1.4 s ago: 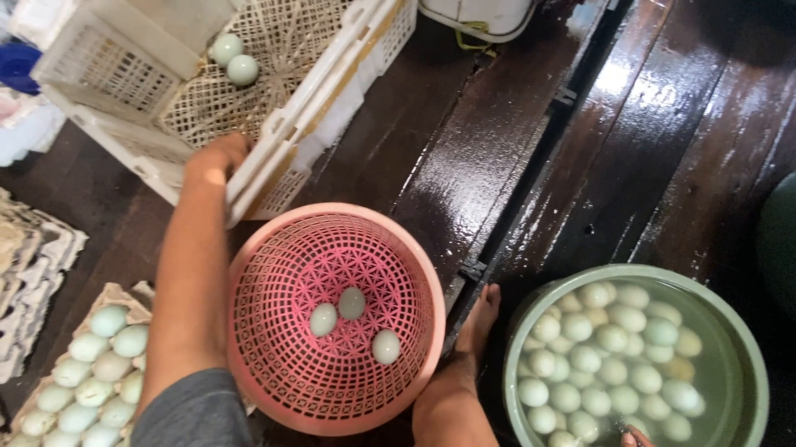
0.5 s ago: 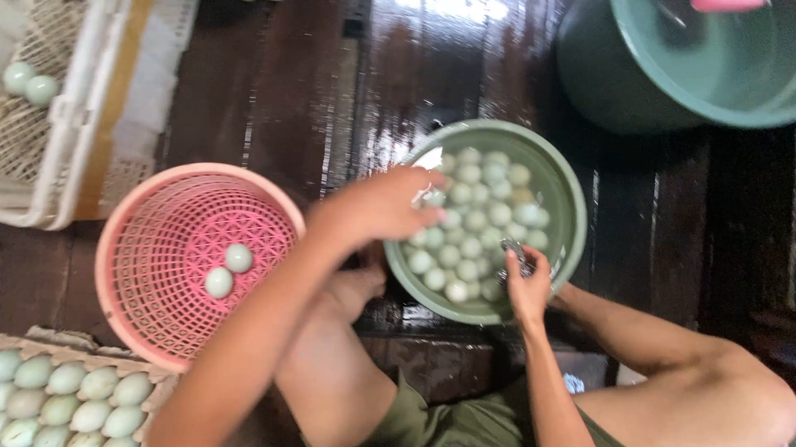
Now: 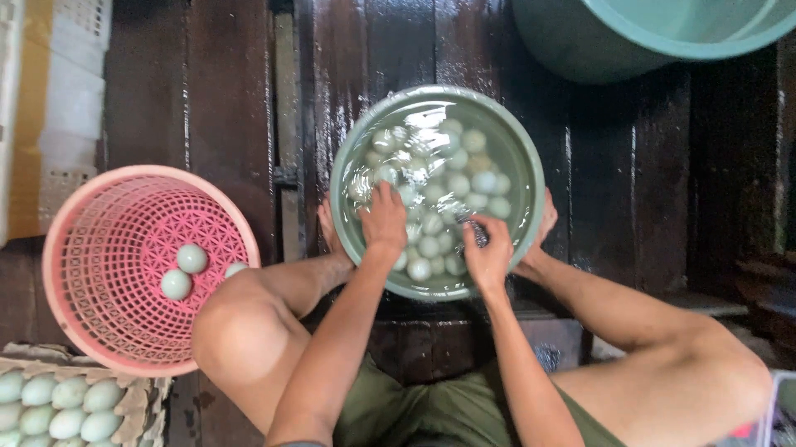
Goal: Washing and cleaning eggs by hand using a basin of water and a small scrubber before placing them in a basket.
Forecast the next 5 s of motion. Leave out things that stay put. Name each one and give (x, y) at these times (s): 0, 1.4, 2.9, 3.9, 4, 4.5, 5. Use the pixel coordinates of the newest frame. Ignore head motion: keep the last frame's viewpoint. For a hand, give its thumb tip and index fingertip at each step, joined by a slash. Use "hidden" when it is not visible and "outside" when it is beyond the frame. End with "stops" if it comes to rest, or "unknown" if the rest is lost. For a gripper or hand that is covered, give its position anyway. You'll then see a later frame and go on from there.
steel wool scrubber: (476, 232) (443, 214) hidden (457, 231) (445, 257) (458, 222) (444, 267)
pale green duck egg: hidden (445, 242) (449, 254) hidden hidden (460, 257) (446, 253)
left hand: (395, 230)/(395, 199) (435, 219)/(448, 216) (439, 228)/(449, 235) (434, 222)/(452, 216) (430, 223)/(446, 216) (442, 226)/(457, 237) (417, 222)/(432, 214)
right hand: (465, 233)/(471, 224) (437, 232)/(437, 223) (458, 215)/(472, 199) (446, 223)/(448, 215) (437, 235)/(440, 228) (458, 213)/(455, 222) (438, 233)/(436, 229)

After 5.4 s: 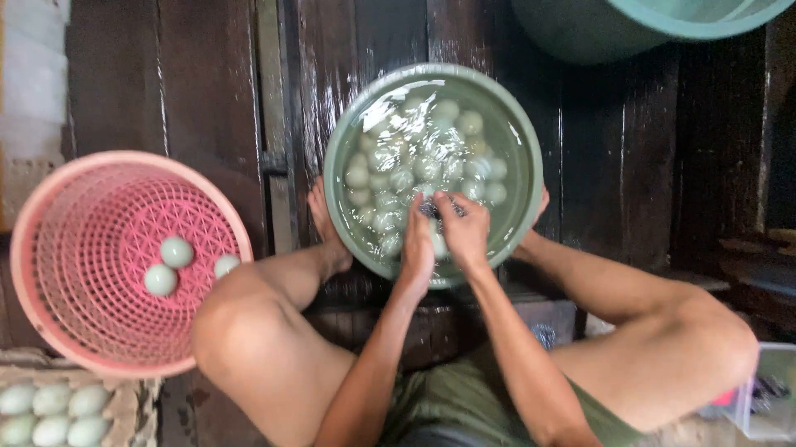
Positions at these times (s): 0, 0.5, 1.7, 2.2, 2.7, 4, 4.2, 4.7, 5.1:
steel wool scrubber: (439, 207) (464, 182) (438, 201) (421, 238) (447, 181) (429, 204) (426, 238) (434, 208) (425, 227)
pale green duck egg: (437, 242) (442, 247) (426, 227) (437, 235) (447, 244) (425, 235) (426, 233) stops
left hand: (414, 217)/(421, 202) (424, 217)/(438, 208) (410, 198)/(432, 199) (408, 196)/(433, 203) (430, 212)/(448, 223) (415, 205)/(427, 200) (405, 204)/(421, 200) (413, 211)/(432, 208) (411, 200)/(429, 197)
right hand: (438, 216)/(442, 215) (451, 170)/(449, 177) (434, 187)/(427, 177) (420, 219)/(418, 206) (451, 171)/(441, 166) (411, 208)/(406, 198) (421, 218)/(421, 205) (428, 207)/(421, 196) (424, 221)/(417, 211)

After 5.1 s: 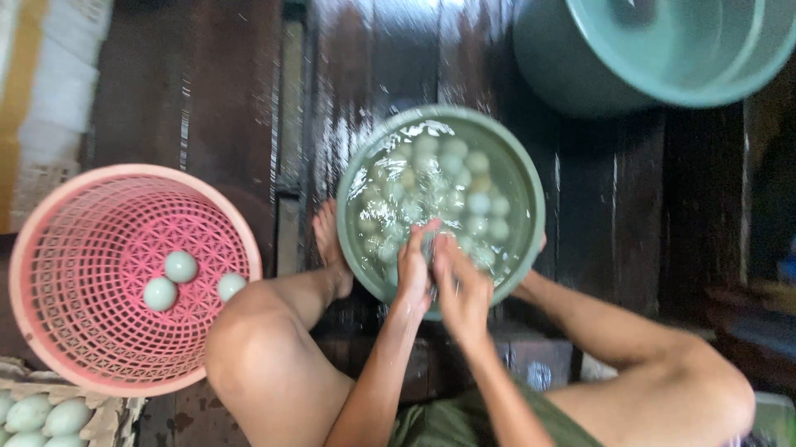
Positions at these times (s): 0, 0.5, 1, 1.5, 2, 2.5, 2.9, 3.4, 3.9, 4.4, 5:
steel wool scrubber: (435, 252) (456, 239) (444, 221) (453, 243) (448, 214) (448, 231) (469, 208) (458, 238) (439, 247) (439, 252) (447, 244)
pale green duck egg: (435, 255) (436, 255) (418, 246) (426, 246) (435, 244) (436, 249) (446, 260) (434, 246) hidden hidden (431, 258)
left hand: (420, 225)/(437, 224) (423, 233)/(441, 226) (390, 216)/(429, 227) (409, 221)/(432, 225) (419, 217)/(440, 228) (427, 226)/(442, 237) (438, 226)/(450, 237) (426, 216)/(433, 223) (428, 225)/(434, 230) (425, 233)/(431, 234) (431, 235)/(435, 238)
right hand: (436, 246)/(429, 236) (443, 229)/(442, 217) (443, 233)/(449, 205) (467, 225)/(448, 219) (430, 261)/(427, 246) (469, 218)/(457, 212) (493, 193)/(477, 181) (444, 239)/(459, 223) (416, 236)/(418, 229) (436, 236)/(436, 229) (437, 243)/(435, 236)

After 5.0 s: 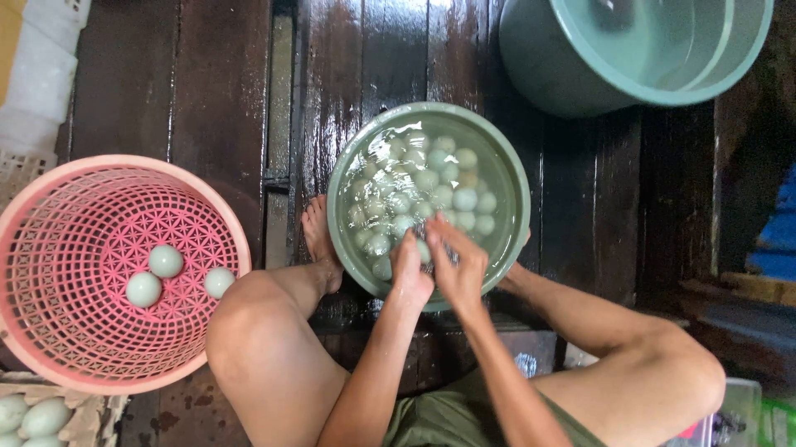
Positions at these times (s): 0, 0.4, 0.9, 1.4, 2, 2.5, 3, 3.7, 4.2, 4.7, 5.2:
steel wool scrubber: (438, 236) (431, 258) (453, 215) (458, 249) (432, 254) (444, 245) (443, 244) (454, 222) (440, 236) (434, 250) (456, 260)
pale green duck egg: (422, 251) (422, 246) (423, 239) (424, 230) hidden hidden (434, 244) (420, 233) hidden hidden hidden
left hand: (422, 228)/(425, 231) (421, 225)/(426, 230) (415, 217)/(424, 221) (415, 215)/(414, 221) (415, 221)/(431, 210) (430, 232)/(434, 222) (429, 227)/(437, 214) (414, 213)/(409, 213) (409, 216)/(432, 221) (424, 220)/(436, 216) (454, 230)/(468, 237)
right hand: (428, 234)/(426, 228) (428, 248)/(427, 238) (460, 210)/(461, 198) (459, 227)/(442, 236) (423, 240)/(421, 226) (437, 242)/(435, 228) (433, 239)/(434, 220) (456, 214)/(446, 224) (429, 242)/(428, 227) (436, 258)/(430, 235) (454, 256)/(455, 239)

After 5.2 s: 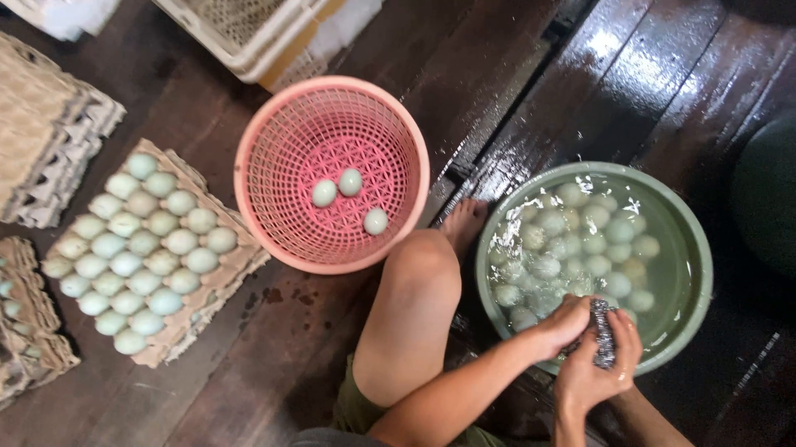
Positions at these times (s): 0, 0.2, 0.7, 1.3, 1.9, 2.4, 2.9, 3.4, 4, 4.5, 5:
steel wool scrubber: (602, 333) (608, 341) (587, 312) (583, 306) (588, 300) (621, 316) (588, 296) (618, 336) (606, 300) (626, 294) (587, 321)
pale green duck egg: hidden hidden (565, 296) hidden hidden (583, 307) (569, 289) (551, 282) (568, 301) (571, 301) (578, 282)
left hand: (601, 304)/(613, 319) (602, 318)/(615, 329) (576, 290)/(571, 285) (570, 268)/(589, 282) (580, 255)/(596, 290) (582, 270)/(602, 294) (562, 259)/(584, 277) (550, 257)/(570, 263) (582, 273)/(592, 282) (576, 270)/(596, 279) (577, 280)/(592, 261)
right hand: (600, 329)/(616, 314) (606, 337)/(621, 320) (595, 310)/(606, 300) (579, 292)/(582, 277) (586, 298)/(590, 282) (610, 303)/(617, 290) (577, 293)/(605, 278) (640, 317)/(611, 311) (593, 297)/(601, 279) (647, 286)/(642, 285) (579, 299)/(579, 295)

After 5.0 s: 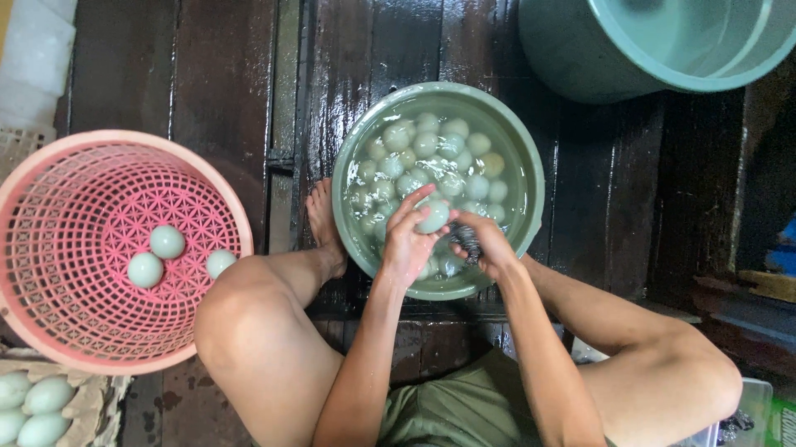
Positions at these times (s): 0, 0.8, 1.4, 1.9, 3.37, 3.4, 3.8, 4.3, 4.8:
steel wool scrubber: (465, 238) (441, 223) (473, 240) (462, 213) (475, 222) (475, 221) (466, 216) (437, 231) (458, 213)
pale green duck egg: (432, 216) (442, 221) (450, 225) (457, 228) (426, 228) (428, 228) (431, 225) (436, 221) (440, 217)
left hand: (428, 216)/(433, 190) (423, 211)/(427, 200) (458, 219)/(449, 212) (437, 212)/(457, 218) (438, 211)/(436, 200) (437, 210)/(437, 202) (445, 211)/(453, 204) (453, 206)/(457, 193) (435, 213)/(438, 198)
right hand: (449, 224)/(449, 219) (429, 215)/(427, 203) (472, 225)/(475, 211) (461, 216)/(454, 201) (477, 200)/(460, 205) (476, 200)/(460, 205) (450, 220)/(446, 202) (448, 224)/(446, 203) (475, 192)/(465, 175)

